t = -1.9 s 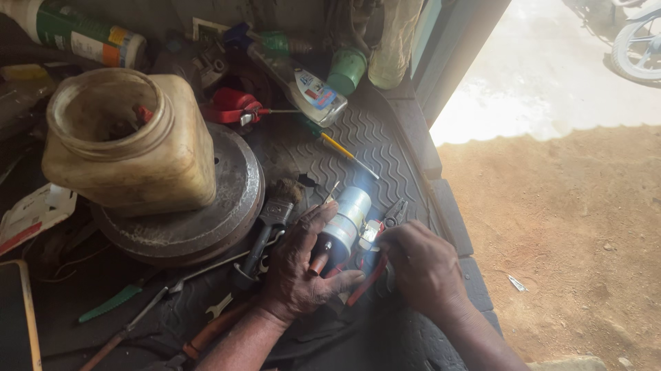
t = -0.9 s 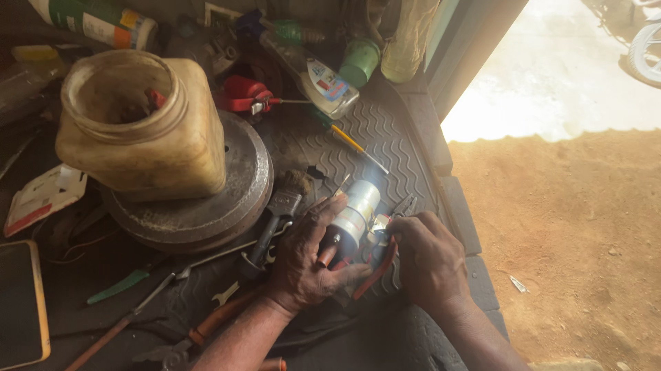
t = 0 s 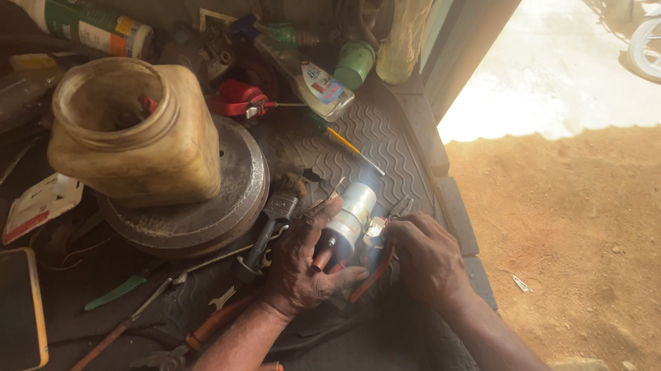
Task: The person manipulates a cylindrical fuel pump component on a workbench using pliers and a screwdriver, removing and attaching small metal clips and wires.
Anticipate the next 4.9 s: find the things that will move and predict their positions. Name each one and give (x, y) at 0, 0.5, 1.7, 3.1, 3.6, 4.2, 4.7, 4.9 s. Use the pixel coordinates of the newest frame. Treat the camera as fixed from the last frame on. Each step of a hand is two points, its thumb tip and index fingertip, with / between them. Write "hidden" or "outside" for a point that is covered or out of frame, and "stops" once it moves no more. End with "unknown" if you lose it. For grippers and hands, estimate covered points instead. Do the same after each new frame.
silver cylindrical pump component with bracket: (349, 216) (349, 214) (349, 220) (345, 210) (344, 209) stops
flat metal scraper blade: hidden hidden (431, 304) (392, 237) (393, 234) (395, 232) (393, 227) (396, 231)
left hand: (366, 275)/(338, 201) (365, 274)/(337, 201) (364, 277)/(338, 203) (363, 268)/(335, 199) (362, 268)/(335, 199) stops
right hand: (396, 237)/(387, 226) (392, 235)/(385, 224) (436, 302)/(428, 284) (385, 234)/(386, 232) (386, 229)/(387, 231) stops

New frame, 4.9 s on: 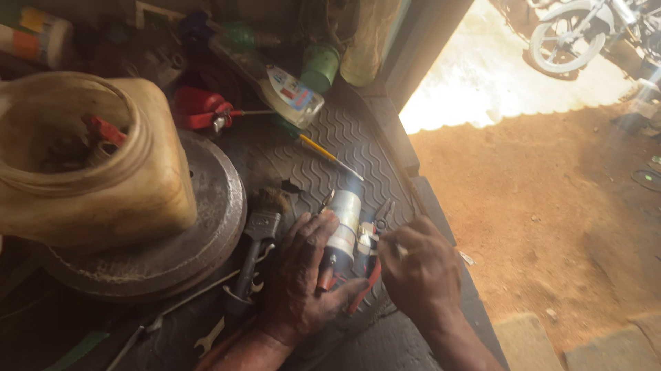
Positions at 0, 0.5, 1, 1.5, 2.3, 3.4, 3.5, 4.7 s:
right hand: (383, 241)/(385, 245) (381, 240)/(380, 242) (378, 244)/(377, 244) (376, 242)/(376, 241) (379, 241)/(378, 243) (375, 241)/(378, 250) (379, 244)/(379, 249) (391, 253)/(390, 248)

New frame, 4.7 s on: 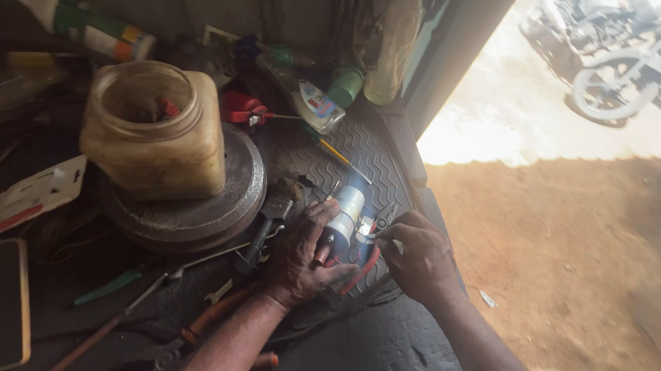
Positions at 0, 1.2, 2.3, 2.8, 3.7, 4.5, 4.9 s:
flat metal scraper blade: (390, 243) (393, 239) (395, 238) (397, 232) (385, 229) (376, 225) (379, 229)
right hand: (383, 242)/(382, 238) (386, 238)/(383, 234) (386, 238)/(380, 233) (392, 235)/(389, 229) (397, 235)/(394, 223) (375, 222)/(378, 224) (375, 225)/(379, 225)

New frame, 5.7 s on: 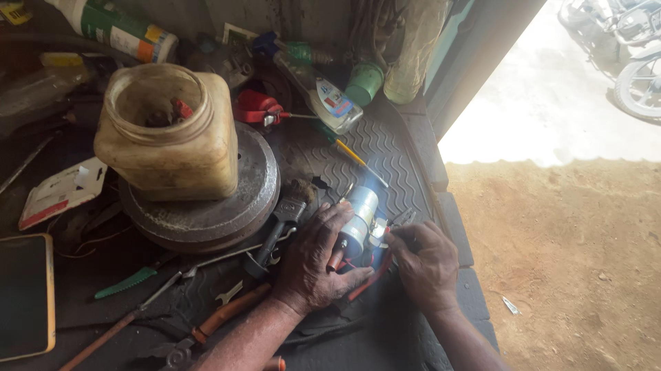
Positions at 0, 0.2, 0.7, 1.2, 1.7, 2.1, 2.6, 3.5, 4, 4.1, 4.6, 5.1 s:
flat metal scraper blade: (396, 235) (395, 235) (393, 234) (392, 229) (405, 238) (390, 234) (388, 233) hidden hidden hidden hidden (385, 223)

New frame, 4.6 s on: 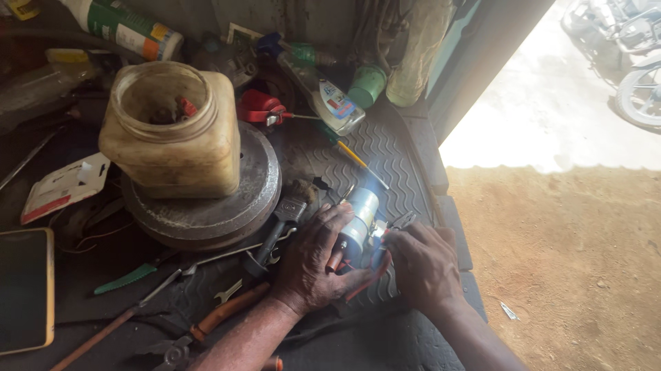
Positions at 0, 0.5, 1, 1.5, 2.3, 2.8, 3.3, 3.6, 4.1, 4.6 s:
left hand: (369, 269)/(348, 212) (364, 276)/(346, 211) (364, 275)/(348, 212) (364, 266)/(352, 213) (345, 240)/(343, 213) stops
right hand: (391, 243)/(385, 236) (393, 232)/(391, 229) (391, 226)/(386, 225) (394, 222)/(389, 222) (384, 230)/(382, 228) (392, 222)/(383, 221) (387, 219)/(383, 221) (387, 219)/(382, 222) (387, 226)/(385, 226) (384, 233)/(383, 234)

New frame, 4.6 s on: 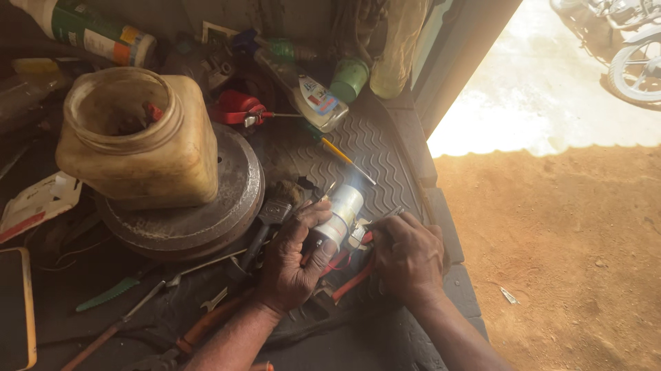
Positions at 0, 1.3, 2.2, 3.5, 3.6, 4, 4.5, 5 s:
flat metal scraper blade: (372, 229) (374, 235) hidden (379, 292) (377, 289) (388, 289) (333, 311) (333, 311)
small folded piece of sandpaper: (323, 302) (323, 302) (323, 302) hidden hidden (345, 325) (308, 299) (358, 313)
left hand: (330, 244)/(328, 215) (333, 244)/(328, 215) (333, 242)/(330, 213) (346, 317)/(344, 295) (344, 312)/(340, 290) (340, 318)/(334, 317) (292, 290)/(292, 281) (354, 307)/(341, 295)
right hand: (376, 234)/(376, 235) (375, 233)/(375, 235) (374, 225)/(371, 226) (391, 303)/(383, 296) (392, 302)/(390, 299) (407, 293)/(402, 288) (346, 297)/(339, 283) (373, 308)/(375, 296)

